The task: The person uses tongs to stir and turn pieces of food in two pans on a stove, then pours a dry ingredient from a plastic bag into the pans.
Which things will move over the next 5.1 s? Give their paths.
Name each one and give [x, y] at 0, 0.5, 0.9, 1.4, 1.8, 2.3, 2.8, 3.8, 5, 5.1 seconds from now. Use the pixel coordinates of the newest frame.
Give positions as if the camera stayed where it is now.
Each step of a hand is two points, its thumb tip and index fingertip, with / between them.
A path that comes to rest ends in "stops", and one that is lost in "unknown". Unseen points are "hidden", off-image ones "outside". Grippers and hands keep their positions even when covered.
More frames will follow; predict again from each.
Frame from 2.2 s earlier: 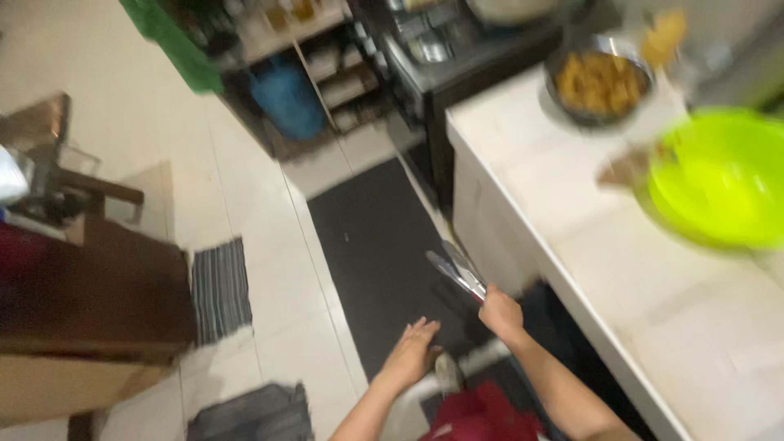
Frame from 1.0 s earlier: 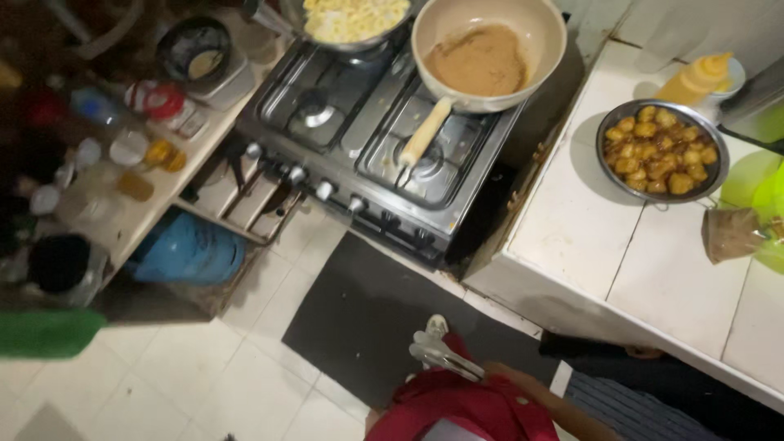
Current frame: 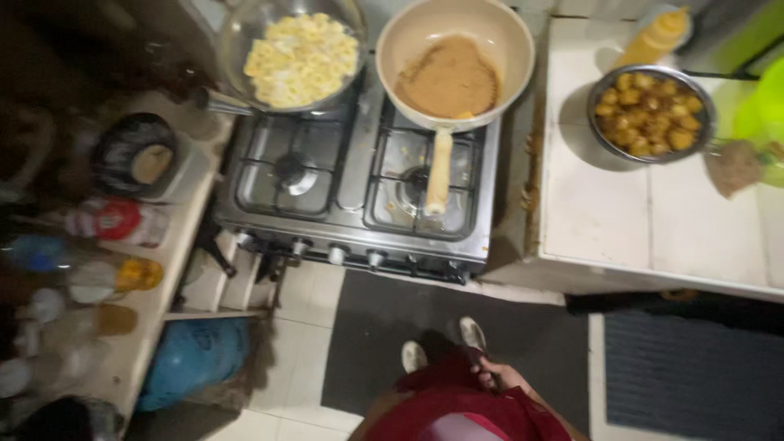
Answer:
metal tongs: [483, 367] [492, 353] [536, 320] [644, 285] [640, 253] [606, 241] [599, 221] [498, 89] [468, 95] [459, 88]
beige frying pan with wooden handle: [454, 65] [454, 65] [472, 52] [508, 16] [515, 25] [481, 49] [464, 57] [460, 76] [461, 67] [461, 66]
piece of yellow butter: [463, 115] [463, 115] [479, 108] [499, 99] [515, 91] [472, 106] [456, 105] [469, 20] stops
left hand: [405, 381]/[401, 379] [416, 208]/[436, 217] [482, 134]/[472, 142] [493, 195]/[494, 181] [497, 229]/[492, 202] [452, 206]/[446, 185] [427, 192]/[424, 180] [386, 162]/[375, 158] [404, 168]/[404, 163] [403, 169]/[403, 164]
right hand: [476, 352]/[469, 354] [515, 386]/[512, 371] [545, 358]/[542, 349] [617, 319]/[618, 306] [606, 280]/[612, 277] [579, 275]/[590, 273] [586, 254]/[593, 254] [525, 96]/[519, 70] [500, 102]/[503, 91] [489, 100]/[489, 87]

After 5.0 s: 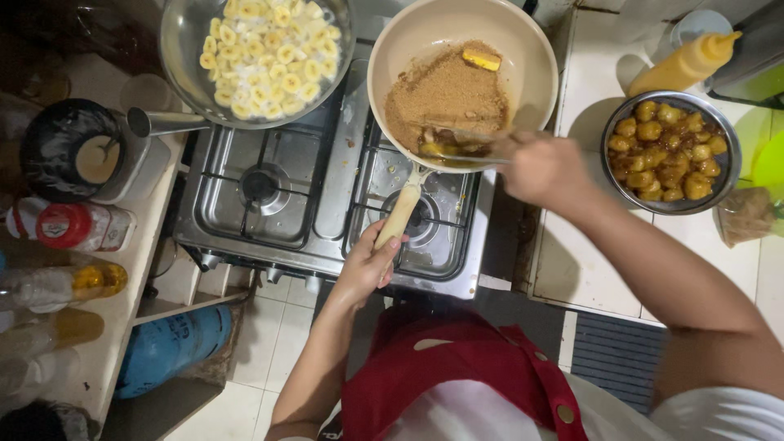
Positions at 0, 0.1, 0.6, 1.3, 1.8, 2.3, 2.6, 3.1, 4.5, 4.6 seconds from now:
metal tongs: [472, 147] [461, 132] [486, 139] [536, 119] [533, 69] [499, 64] [518, 108] [462, 95] [513, 86] [503, 99]
piece of yellow butter: [481, 59] [481, 59] [481, 59] [481, 59] [485, 62] [442, 108] [457, 151] [415, 79] [489, 88] [488, 91]
left hand: [396, 240]/[394, 221] [394, 239]/[393, 221] [393, 239]/[392, 220] [392, 239]/[392, 221] [393, 239]/[394, 221] [394, 239]/[395, 220] [390, 238]/[392, 217] [382, 233]/[383, 213] [374, 231]/[379, 215] [373, 231]/[379, 215]
right hand: [508, 162]/[512, 147] [495, 152]/[495, 134] [520, 157]/[518, 131] [537, 139]/[541, 115] [557, 96]/[562, 85] [528, 85]/[535, 77] [576, 110]/[562, 89] [495, 112]/[495, 81] [539, 112]/[542, 88] [536, 123]/[537, 102]

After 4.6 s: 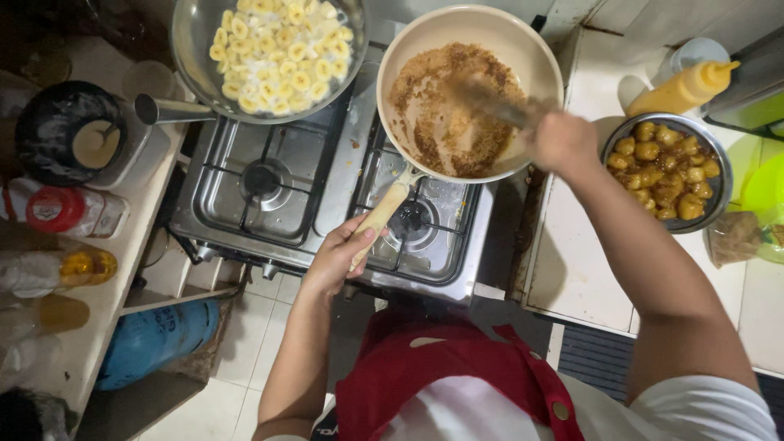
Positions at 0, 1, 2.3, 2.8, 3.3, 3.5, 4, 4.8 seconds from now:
metal tongs: [502, 109] [551, 116] [455, 106] [517, 126] [504, 141] [461, 99] [481, 124] [511, 86]
piece of yellow butter: [490, 100] [477, 148] [395, 82] [466, 145] [459, 133] [450, 132] [453, 128] [458, 128]
left hand: [371, 232]/[376, 216] [370, 233]/[375, 218] [374, 231]/[378, 214] [383, 230]/[394, 219] [388, 232]/[397, 222] stops
right hand: [533, 134]/[535, 114] [614, 91]/[582, 89] [484, 123]/[481, 104] [554, 143]/[540, 116] [558, 149]/[542, 137] [495, 127]/[495, 119] [510, 136]/[489, 113] [544, 121]/[541, 95]

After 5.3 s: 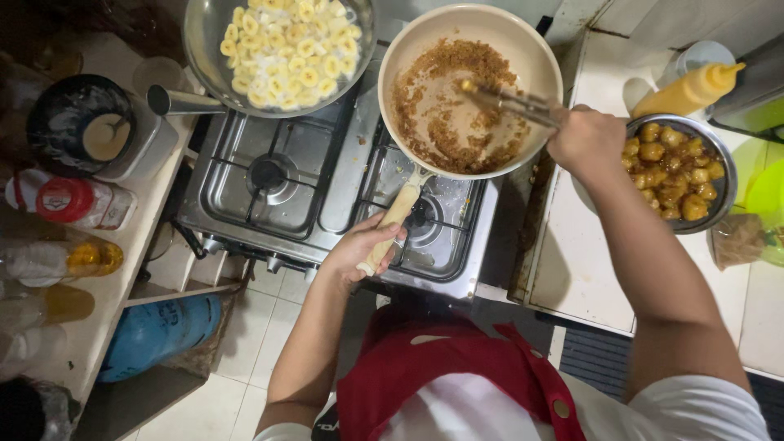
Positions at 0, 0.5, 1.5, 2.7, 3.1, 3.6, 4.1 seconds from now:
metal tongs: [514, 104] [531, 112] [487, 132] [501, 103] [498, 104] [525, 102] [510, 89]
piece of yellow butter: [468, 87] [445, 133] [434, 121] [443, 86] [441, 99] [438, 116] hidden
right hand: [557, 132]/[551, 110] [561, 141]/[561, 122] [526, 154]/[521, 130] [542, 129]/[539, 110] [536, 128]/[536, 107] [566, 134]/[561, 104] [548, 116]/[545, 96]

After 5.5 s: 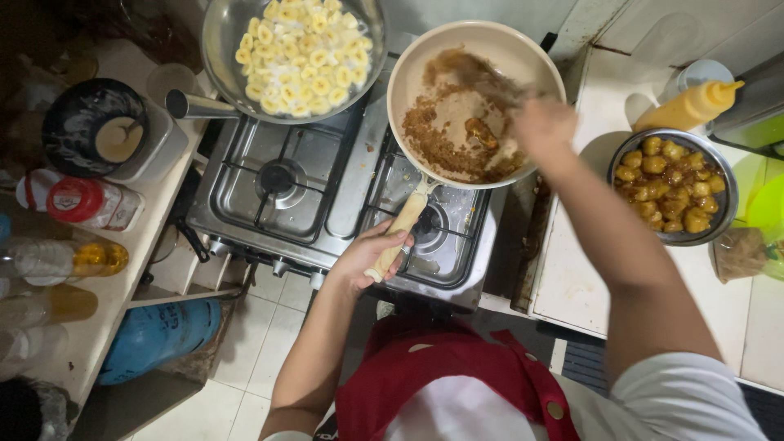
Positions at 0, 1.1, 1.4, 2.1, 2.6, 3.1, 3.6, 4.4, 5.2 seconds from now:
metal tongs: [492, 91] [489, 86] [507, 152] [506, 135] [533, 95] [527, 89] [526, 123] [483, 100] [469, 147]
piece of yellow butter: [479, 132] hidden hidden [482, 118] [477, 115] [472, 113] [467, 111] [495, 80] [489, 126]
right hand: [515, 112]/[522, 95] [525, 115]/[521, 102] [538, 168]/[544, 159] [563, 136]/[540, 115] [562, 124]/[561, 107] [544, 116]/[545, 103] [565, 139]/[560, 112] [524, 121]/[527, 113] [526, 131]/[497, 127]

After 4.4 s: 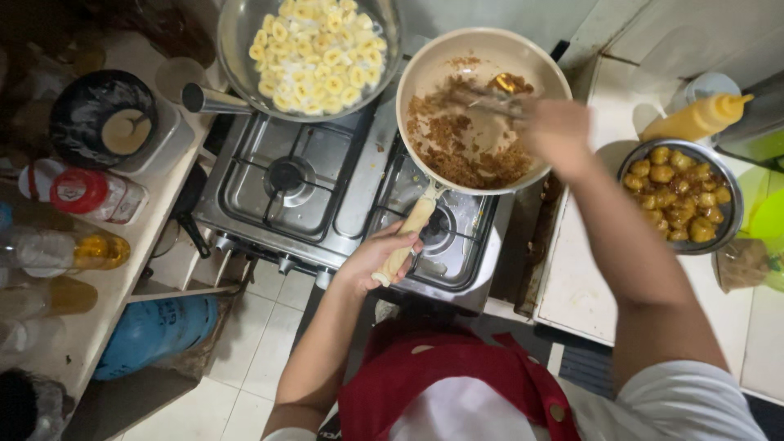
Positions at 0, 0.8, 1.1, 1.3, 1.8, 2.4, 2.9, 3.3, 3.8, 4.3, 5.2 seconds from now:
metal tongs: [492, 104] [478, 150] [544, 153] [505, 138] [506, 145] [522, 104] [518, 128] [529, 116] [549, 119] [520, 142] [498, 163]
piece of yellow butter: [505, 85] [499, 130] [496, 149] [496, 149] [495, 124] [493, 93] [492, 103] [491, 112] [491, 122] [472, 124] hidden
right hand: [532, 126]/[535, 119] [535, 136]/[506, 131] [602, 149]/[569, 134] [556, 140]/[533, 127] [561, 151]/[545, 142] [566, 123]/[545, 102] [558, 152]/[548, 135] [570, 141]/[568, 136] [591, 142]/[584, 117] [566, 165]/[555, 152] [540, 178]/[535, 156]

